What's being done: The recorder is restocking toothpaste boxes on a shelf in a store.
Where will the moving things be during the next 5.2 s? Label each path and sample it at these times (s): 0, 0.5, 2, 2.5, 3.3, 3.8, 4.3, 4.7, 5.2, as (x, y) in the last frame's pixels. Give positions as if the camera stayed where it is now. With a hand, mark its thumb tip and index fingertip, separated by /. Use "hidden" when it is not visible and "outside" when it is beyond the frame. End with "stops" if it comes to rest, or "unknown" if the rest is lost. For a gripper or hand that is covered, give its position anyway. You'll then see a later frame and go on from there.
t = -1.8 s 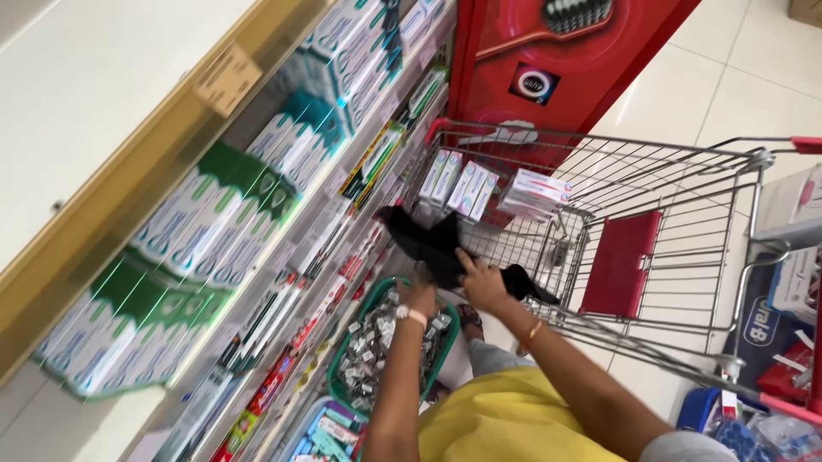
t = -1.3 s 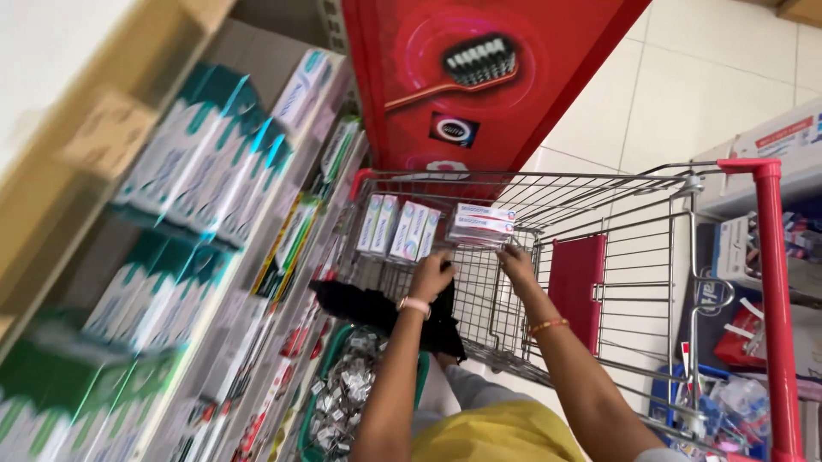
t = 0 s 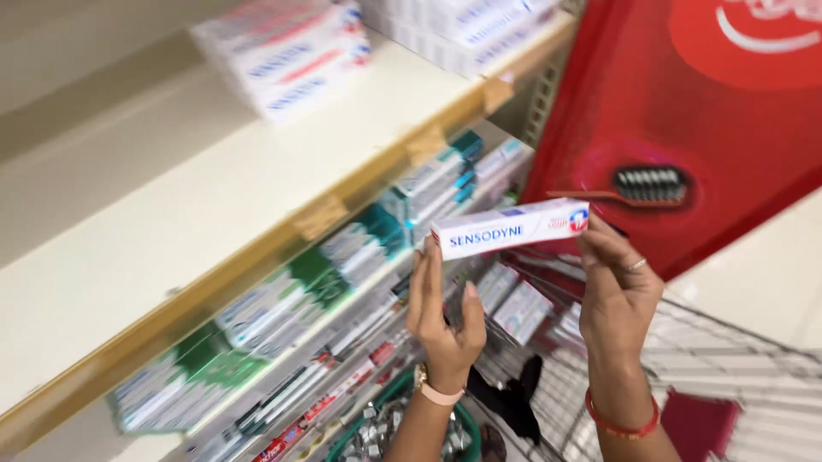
white and red Sensodyne box: (510, 230) (348, 130) hidden hidden (274, 109) stops
white and red Sensodyne box: hidden hidden (592, 356) (568, 372) (589, 322) (430, 218) (241, 149) (236, 130) (246, 155)
left hand: (466, 286)/(434, 245) (326, 166)/(278, 139) (569, 360)/(567, 335) (560, 356)/(536, 340) (544, 329)/(542, 304) (404, 285)/(343, 225) (255, 175)/(186, 154) (245, 161)/(190, 136) (286, 189)/(235, 141)
right hand: (588, 251)/(589, 235) (420, 107)/(409, 90) (597, 343)/(591, 338) (593, 406)/(599, 391) (621, 361)/(631, 333) (518, 227)/(533, 172) (344, 121)/(348, 80) (335, 119)/(332, 71) (417, 159)/(428, 118)

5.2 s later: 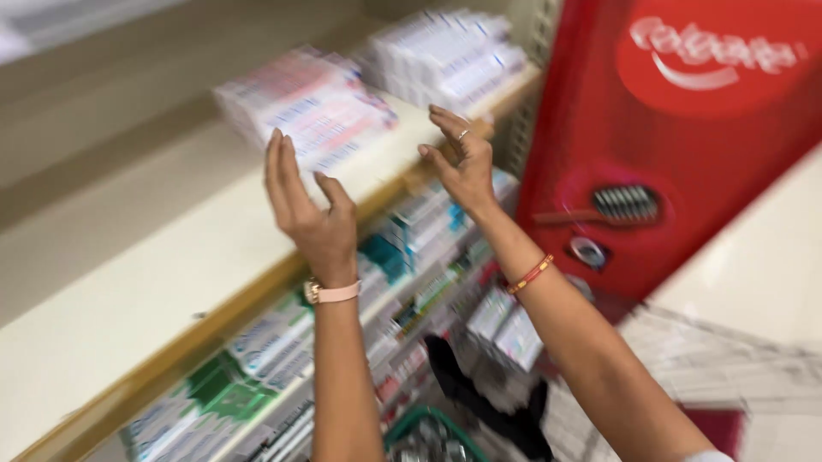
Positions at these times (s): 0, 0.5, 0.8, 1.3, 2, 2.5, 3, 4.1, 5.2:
white and red Sensodyne box: hidden hidden hidden (551, 357) (551, 300) (394, 181) (305, 157) (282, 151) (282, 151)
left hand: (328, 182)/(292, 145) (533, 361)/(533, 338) (541, 365)/(528, 336) (545, 367)/(532, 346) (534, 314)/(510, 297) (369, 226)/(314, 206) (287, 194)/(220, 188) (293, 200)/(188, 187) (562, 376)/(540, 345)
right hand: (420, 155)/(427, 121) (561, 359)/(561, 356) (572, 381)/(581, 375) (565, 377)/(579, 373) (564, 318)/(593, 301) (430, 189)/(462, 138) (347, 149)/(352, 105) (346, 156)/(362, 101) (575, 371)/(589, 364)

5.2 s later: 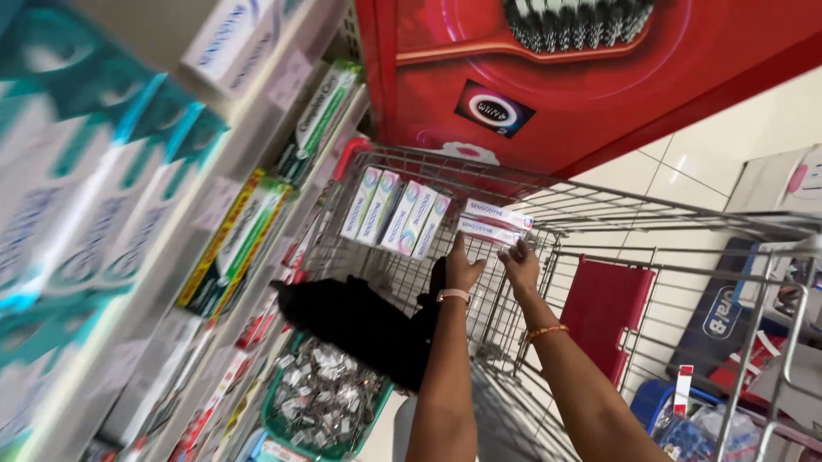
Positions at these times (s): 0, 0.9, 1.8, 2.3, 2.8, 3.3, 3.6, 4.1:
white and red Sensodyne box: (491, 231) (506, 205) hidden outside outside hidden hidden hidden
white and red Sensodyne box: hidden hidden hidden hidden hidden hidden (467, 230) (487, 236)
left hand: (486, 260)/(461, 230) (471, 221)/(459, 198) outside outside outside (292, 271)/(253, 245) (465, 266)/(457, 242) (475, 264)/(447, 229)
right hand: (499, 250)/(515, 237) (533, 223)/(548, 206) outside outside outside (313, 200)/(305, 189) (492, 244)/(491, 236) (506, 266)/(512, 256)

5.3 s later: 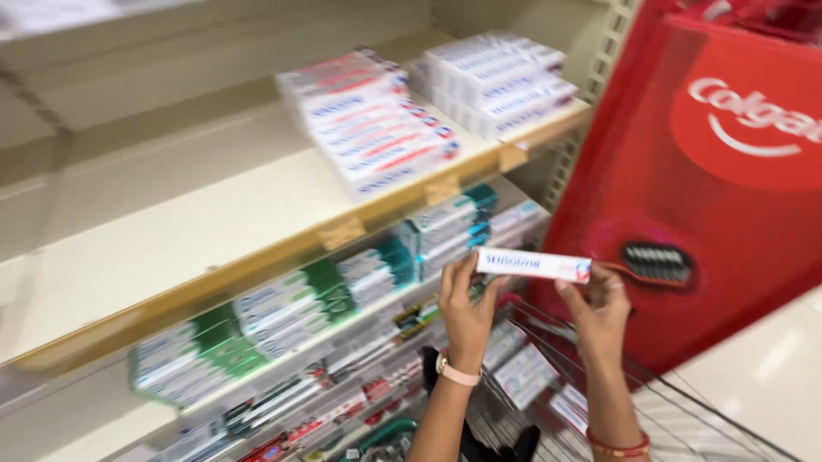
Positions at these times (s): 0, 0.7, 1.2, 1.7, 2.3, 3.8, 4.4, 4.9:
white and red Sensodyne box: (534, 266) (350, 113) (352, 116) (343, 115) stops
white and red Sensodyne box: hidden hidden hidden hidden (587, 403) (605, 326) (347, 119) (328, 133)
left hand: (504, 277)/(477, 253) (316, 120)/(303, 119) (310, 138)/(289, 120) (340, 144)/(295, 118) (574, 421)/(571, 401) (586, 345)/(555, 306) (336, 179)/(267, 147) (315, 166)/(250, 154)
right hand: (561, 283)/(581, 268) (390, 99)/(394, 80) (391, 100)/(392, 89) (462, 122)/(458, 88) (592, 430)/(592, 422) (620, 366)/(658, 347) (404, 127)/(411, 91) (383, 129)/(375, 90)

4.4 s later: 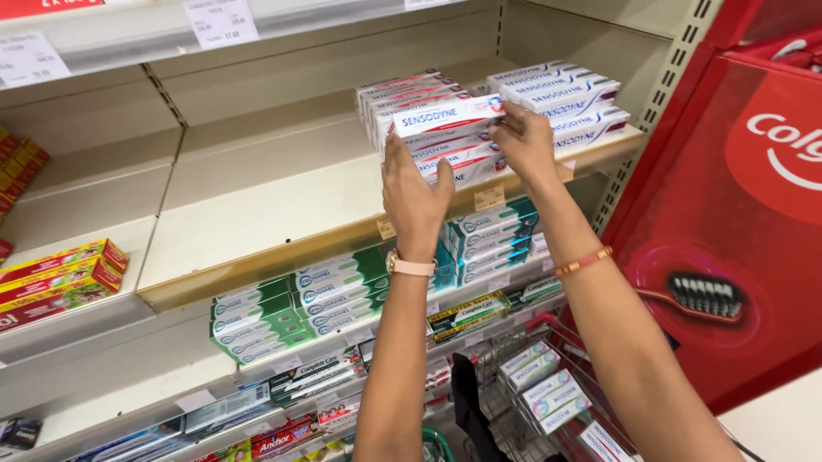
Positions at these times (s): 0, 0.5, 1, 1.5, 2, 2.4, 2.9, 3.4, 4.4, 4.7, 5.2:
white and red Sensodyne box: (448, 118) (427, 129) hidden hidden hidden hidden hidden (450, 138) stops
white and red Sensodyne box: hidden outside outside outside outside outside outside (665, 337) (447, 150) (465, 158) (465, 158)
left hand: (444, 160)/(394, 132) (424, 151)/(373, 139) (624, 355)/(620, 327) outside outside outside/(598, 448) outside/(624, 461) (621, 348)/(597, 305) (410, 156)/(376, 145) (502, 244)/(487, 219) outside/(582, 455)
right hand: (496, 126)/(505, 97) (475, 129)/(471, 97) (617, 335)/(618, 322) outside outside outside outside (688, 374)/(736, 351) (479, 144)/(484, 123) (568, 209)/(580, 189) (639, 451)/(640, 447)

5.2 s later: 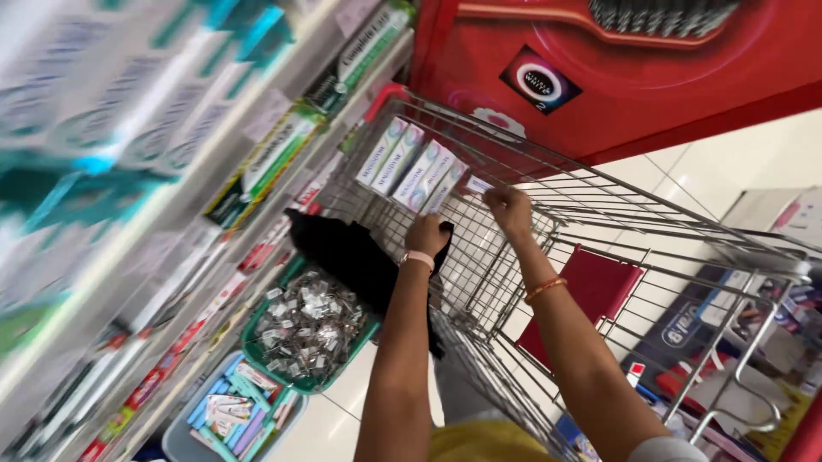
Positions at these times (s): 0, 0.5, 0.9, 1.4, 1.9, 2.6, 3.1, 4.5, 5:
white and red Sensodyne box: (482, 186) (501, 190) (526, 200) (416, 128) hidden hidden hidden hidden hidden
white and green Sensodyne box: (443, 187) (443, 187) (443, 187) hidden hidden hidden hidden (460, 234) outside
left hand: (448, 230)/(441, 223) (488, 207)/(473, 169) (503, 212)/(489, 178) (353, 187)/(285, 157) unknown
right hand: (487, 196)/(489, 191) (511, 215)/(513, 204) (538, 220)/(548, 210) (481, 141)/(516, 105) unknown

